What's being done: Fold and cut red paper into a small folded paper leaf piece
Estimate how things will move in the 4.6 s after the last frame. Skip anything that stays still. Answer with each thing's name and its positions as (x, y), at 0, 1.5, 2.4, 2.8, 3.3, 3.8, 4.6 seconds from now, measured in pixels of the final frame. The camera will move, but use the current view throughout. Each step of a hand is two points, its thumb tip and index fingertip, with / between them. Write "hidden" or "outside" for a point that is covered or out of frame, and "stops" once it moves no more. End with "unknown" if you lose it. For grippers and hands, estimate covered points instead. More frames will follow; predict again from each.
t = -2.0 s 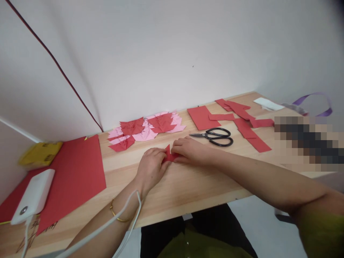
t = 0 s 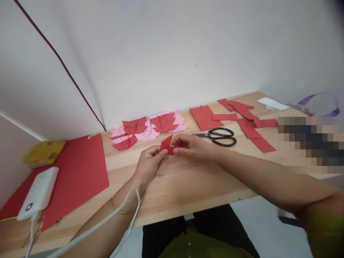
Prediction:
left hand: (168, 151)/(168, 152) (175, 156)/(174, 157) (164, 147)/(168, 156) (172, 153)/(168, 158) (170, 152)/(167, 155) (169, 151)/(169, 152) (170, 154)/(167, 157)
right hand: (174, 149)/(173, 149) (173, 155)/(173, 154) (172, 153)/(172, 155) (172, 153)/(171, 150) (174, 146)/(170, 138) (175, 145)/(169, 136) (177, 154)/(175, 156)

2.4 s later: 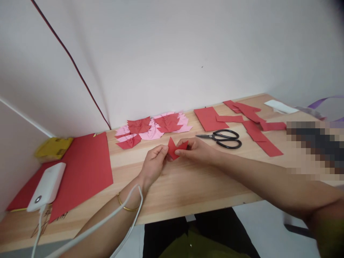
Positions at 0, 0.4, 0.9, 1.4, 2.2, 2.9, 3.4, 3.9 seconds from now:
left hand: (168, 147)/(171, 156) (176, 153)/(172, 158) (174, 152)/(171, 155) (173, 151)/(173, 152) (174, 154)/(170, 157) (174, 153)/(171, 157) (181, 171)/(182, 168) (185, 177)/(180, 169)
right hand: (176, 153)/(176, 155) (176, 153)/(175, 150) (178, 146)/(174, 138) (179, 145)/(173, 136) (181, 154)/(179, 156) (178, 147)/(177, 145) (181, 148)/(176, 143) (184, 150)/(185, 152)

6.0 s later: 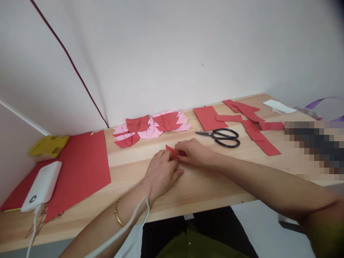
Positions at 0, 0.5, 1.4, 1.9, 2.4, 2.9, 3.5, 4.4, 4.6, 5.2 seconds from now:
small folded red paper piece: (173, 152) (175, 150) (172, 141) (172, 143) (170, 145) (171, 143) (171, 142) (157, 140) (158, 135) (158, 135)
left hand: (181, 171)/(178, 169) (172, 158)/(171, 158) (170, 147)/(170, 145) (168, 144)/(170, 150) (167, 145)/(169, 151) (168, 146)/(169, 153) (170, 149)/(171, 149) (153, 138)/(155, 145) (156, 140)/(155, 146) (155, 140)/(155, 142)
right hand: (181, 152)/(182, 154) (183, 149)/(182, 152) (174, 148)/(169, 147) (174, 151)/(168, 152) (173, 153)/(169, 154) (172, 154)/(168, 154) (172, 153)/(168, 153) (157, 148)/(157, 148) (157, 146)/(157, 146) (157, 144)/(160, 144)

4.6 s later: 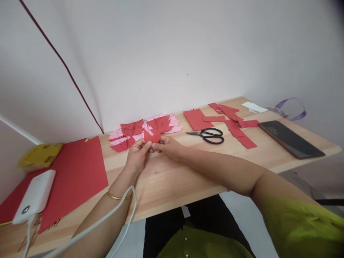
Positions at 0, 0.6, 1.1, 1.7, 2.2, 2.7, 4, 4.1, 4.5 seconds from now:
small folded red paper piece: (152, 137) (152, 137) (151, 139) (155, 140) (156, 141) (157, 140) (153, 138) (153, 140) (156, 143)
left hand: (150, 141)/(150, 147) (150, 141)/(149, 143) (152, 143)/(152, 146) (156, 145)/(154, 146) (159, 148)/(158, 148) (159, 150)/(158, 150) (154, 144)/(154, 144) (155, 145)/(155, 143) (158, 147)/(157, 147)
right hand: (151, 147)/(152, 147) (151, 145)/(154, 145) (152, 144)/(154, 145) (155, 144)/(158, 144) (156, 144)/(160, 145) (156, 145)/(158, 147) (156, 142)/(160, 145) stops

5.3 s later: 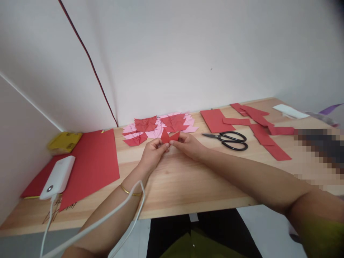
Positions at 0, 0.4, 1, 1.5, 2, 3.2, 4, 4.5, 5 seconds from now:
small folded red paper piece: (169, 138) (169, 138) (170, 141) (170, 137) (169, 136) (170, 145) (170, 139) (171, 141) (171, 138)
left hand: (169, 144)/(167, 147) (170, 145)/(166, 149) (166, 140)/(167, 147) (169, 144)/(167, 149) (169, 143)/(167, 146) (167, 144)/(166, 136) (172, 145)/(169, 150) (170, 144)/(169, 145) (171, 145)/(168, 150)

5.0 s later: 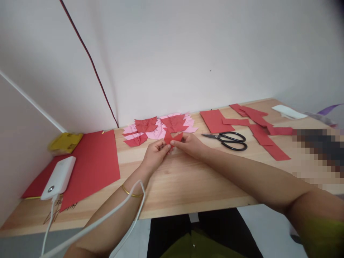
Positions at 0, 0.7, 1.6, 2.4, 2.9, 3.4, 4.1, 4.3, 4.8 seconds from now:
right hand: (171, 143)/(172, 144) (173, 146)/(171, 146) (175, 148)/(174, 147) (173, 144)/(172, 145) (173, 143)/(173, 147) (173, 147)/(173, 149) (174, 144)/(171, 140) (176, 133)/(173, 134) (172, 146)/(171, 145)

